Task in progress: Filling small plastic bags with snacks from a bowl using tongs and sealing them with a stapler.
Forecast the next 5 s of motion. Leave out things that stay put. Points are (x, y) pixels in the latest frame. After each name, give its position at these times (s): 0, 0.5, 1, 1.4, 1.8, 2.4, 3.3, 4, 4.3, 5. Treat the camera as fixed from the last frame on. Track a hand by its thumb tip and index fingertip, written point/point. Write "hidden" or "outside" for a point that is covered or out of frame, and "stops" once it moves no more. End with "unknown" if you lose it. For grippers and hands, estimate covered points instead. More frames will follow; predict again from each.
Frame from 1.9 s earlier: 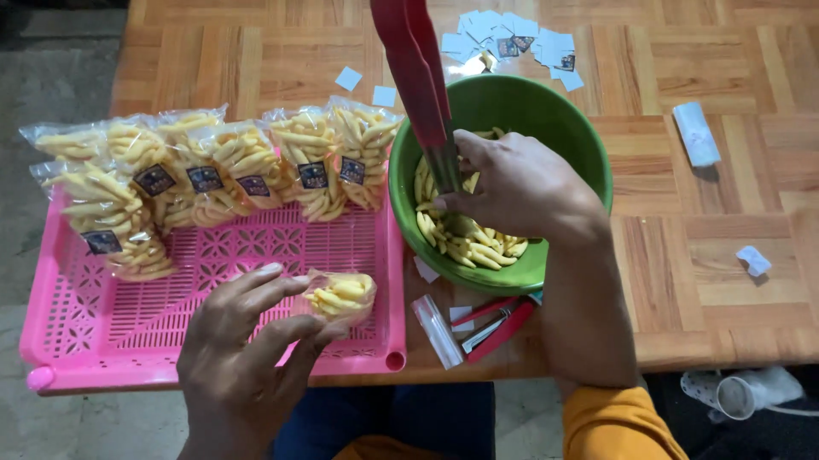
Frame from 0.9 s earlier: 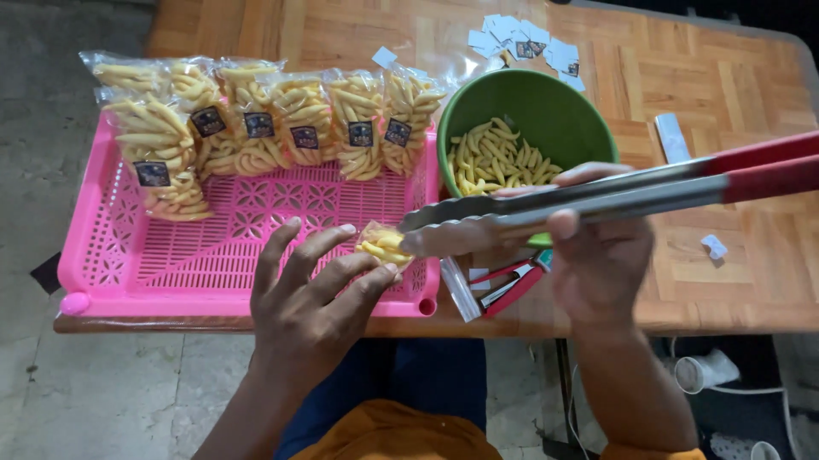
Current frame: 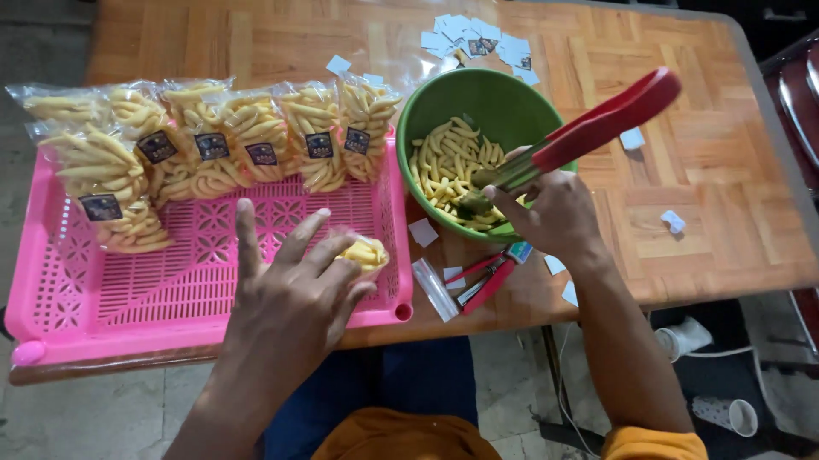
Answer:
metal tongs with red handles: (563, 147) (654, 136) (641, 165) (574, 228) (558, 255) (597, 254) (560, 215) (568, 237) stops
small clear bag of snacks: (362, 254) (362, 250) (359, 258) (364, 254) (358, 256) (363, 255) (358, 258) (335, 368) (373, 452) outside
left hand: (370, 284)/(363, 268) (373, 277)/(376, 259) (353, 284)/(341, 272) (371, 271)/(366, 271) (373, 277)/(369, 269) (366, 281)/(352, 271) (341, 265)/(335, 262) (320, 393)/(283, 412) outside outside
right hand: (491, 190)/(505, 162) (548, 151)/(561, 144) (581, 155)/(580, 145) (517, 218)/(521, 197) (498, 257)/(506, 226) (535, 246)/(545, 211) (519, 222)/(570, 166) (591, 301)/(606, 269) (441, 447)/(438, 420) outside

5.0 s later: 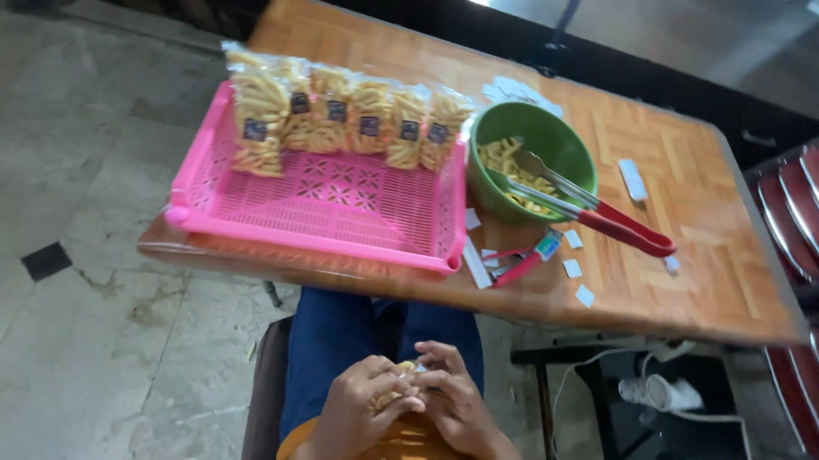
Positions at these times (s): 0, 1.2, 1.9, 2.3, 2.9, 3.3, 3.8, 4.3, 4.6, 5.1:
small clear bag of snacks: (402, 381) (412, 395) (419, 387) (424, 386) (426, 384) (426, 386) (426, 387) (441, 380) (439, 390) (425, 385)
left hand: (426, 404)/(408, 393) (416, 382)/(384, 384) (426, 386)/(408, 337) (418, 359)/(418, 356) (419, 357)/(412, 367) (426, 356)/(419, 363) (408, 343)/(409, 338) (434, 353)/(440, 345) (418, 331)/(426, 339) (405, 335)/(401, 350)
right hand: (416, 395)/(410, 387) (447, 370)/(448, 367) (438, 354)/(431, 363) (452, 345)/(436, 350) (503, 348)/(445, 328) (441, 355)/(430, 358) (451, 347)/(432, 344) (460, 333)/(441, 337) (456, 335)/(438, 340) (425, 368)/(419, 357)

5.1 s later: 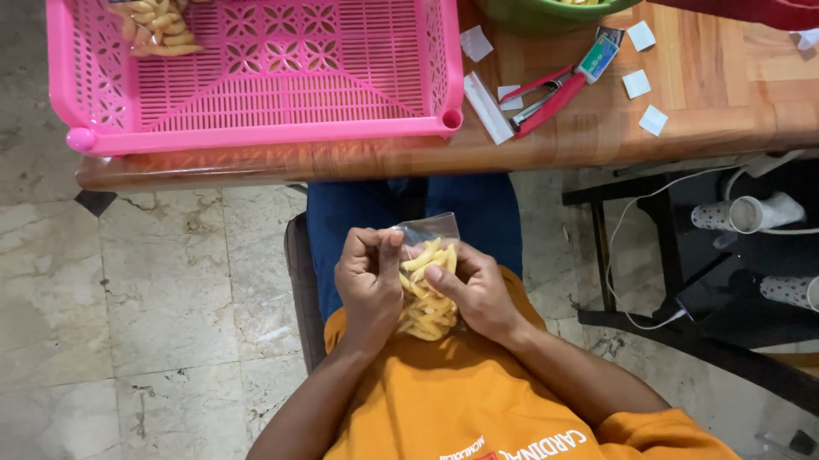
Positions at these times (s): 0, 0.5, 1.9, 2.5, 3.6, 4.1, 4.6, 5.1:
small clear bag of snacks: (429, 281) (437, 276) (441, 259) (445, 267) (442, 263) (443, 267) (440, 274) (424, 249)
left hand: (394, 229)/(395, 247) (407, 235)/(399, 246) (423, 230)/(433, 217) (423, 237)/(430, 222) (414, 243)/(433, 232) (438, 246)/(442, 232) (425, 240)/(431, 230) (392, 209)/(398, 207)
right hand: (426, 262)/(420, 249) (407, 274)/(415, 257) (468, 218)/(464, 214) (476, 222)/(473, 214) (456, 254)/(454, 210) (452, 240)/(448, 228) (462, 248)/(449, 226) (438, 204)/(434, 196)

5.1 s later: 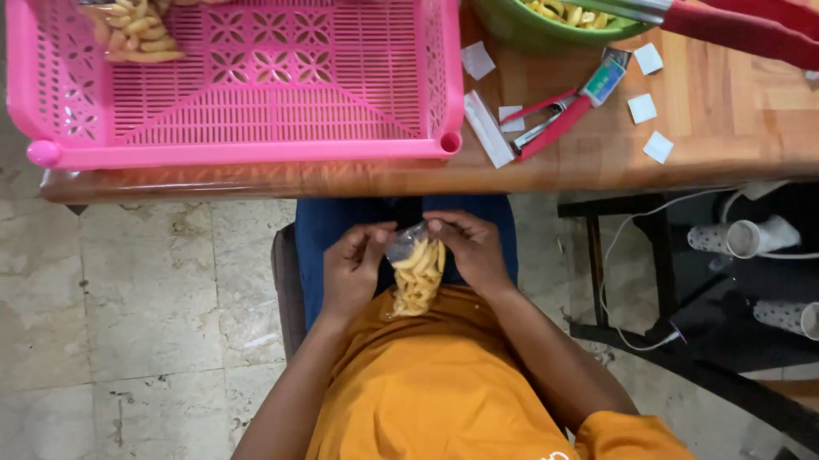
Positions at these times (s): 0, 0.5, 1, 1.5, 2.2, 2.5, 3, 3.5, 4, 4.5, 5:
small clear bag of snacks: (416, 271) (424, 275) (420, 177) (378, 14) (349, 7) (350, 4) (347, 1) (350, 6) (352, 3) (351, 3) outside
left hand: (383, 229)/(389, 226) (419, 246)/(420, 241) (398, 119)/(409, 139) outside outside outside outside outside outside outside outside
right hand: (432, 223)/(428, 214) (451, 230)/(443, 211) (463, 109)/(458, 103) outside outside outside outside outside outside outside outside

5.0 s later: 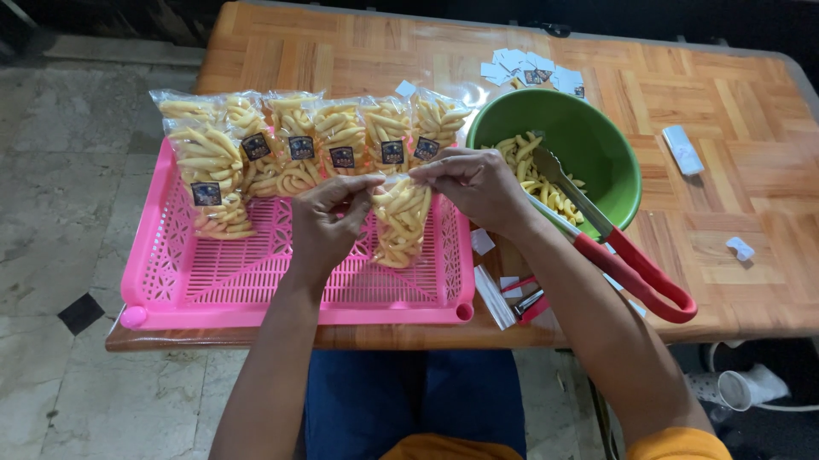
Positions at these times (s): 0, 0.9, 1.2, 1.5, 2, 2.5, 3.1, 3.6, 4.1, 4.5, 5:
small clear bag of snacks: (401, 222) (401, 222) (400, 221) (396, 217) (397, 224) (393, 220) (399, 224) (404, 221) (434, 301) (477, 355) (510, 410)
red stapler: (529, 299) (529, 299) (529, 299) (529, 299) (529, 299) (529, 299) (529, 299) (541, 302) (537, 303) (614, 383) (617, 423)
left hand: (374, 192)/(379, 180) (389, 195)/(367, 175) (395, 188)/(391, 176) (387, 181)/(391, 176) (380, 185)/(384, 183) (374, 185)/(377, 182) (379, 190)/(382, 182) (382, 189)/(386, 185) (413, 271)/(419, 266) (441, 342)/(463, 330) (485, 410)/(500, 396)
right hand: (428, 176)/(412, 173) (416, 182)/(417, 169) (416, 182)/(416, 150) (419, 178)/(422, 158) (417, 177)/(421, 165) (440, 171)/(440, 129) (446, 176)/(450, 135) (536, 322)/(550, 293) (534, 322)/(533, 280) (609, 420)/(600, 348) outside/(602, 366)

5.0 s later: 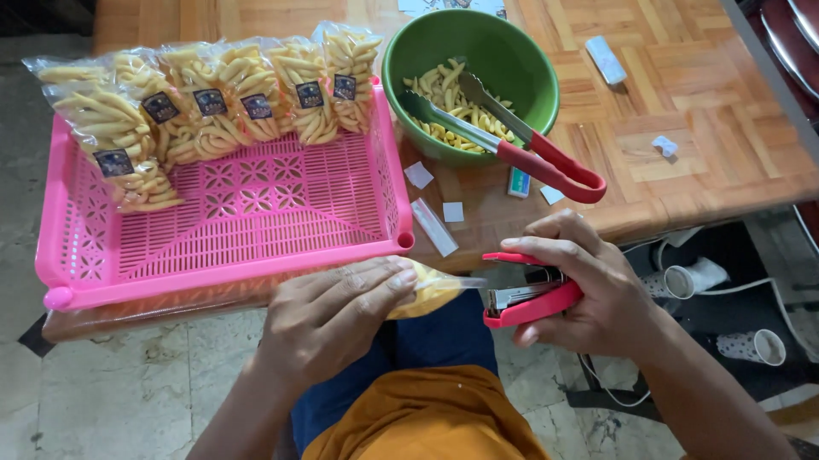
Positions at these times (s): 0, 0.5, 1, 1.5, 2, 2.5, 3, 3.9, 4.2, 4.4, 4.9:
small clear bag of snacks: (422, 289) (430, 295) (431, 295) (431, 298) (430, 299) (441, 310) (440, 297) (429, 306) stops
red stapler: (530, 290) (514, 298) (512, 297) (509, 298) (533, 269) (508, 284) (509, 287) (478, 306) stops
left hand: (401, 295)/(410, 277) (397, 304)/(419, 283) (398, 302)/(420, 283) (405, 302)/(422, 284) (408, 302)/(416, 285) (429, 302)/(436, 292) (423, 297)/(427, 286) (429, 305)/(430, 297) (424, 303)/(433, 297) (435, 308)/(428, 299) (429, 307)/(428, 305)
right hand: (523, 352)/(512, 243) (505, 343)/(486, 264) (503, 338)/(482, 269) (499, 330)/(489, 273) (550, 306)/(517, 247) (467, 298)/(493, 260) (478, 308)/(492, 251) (454, 358)/(460, 281) (450, 351)/(462, 289) (451, 348)/(463, 290) (450, 341)/(462, 293)

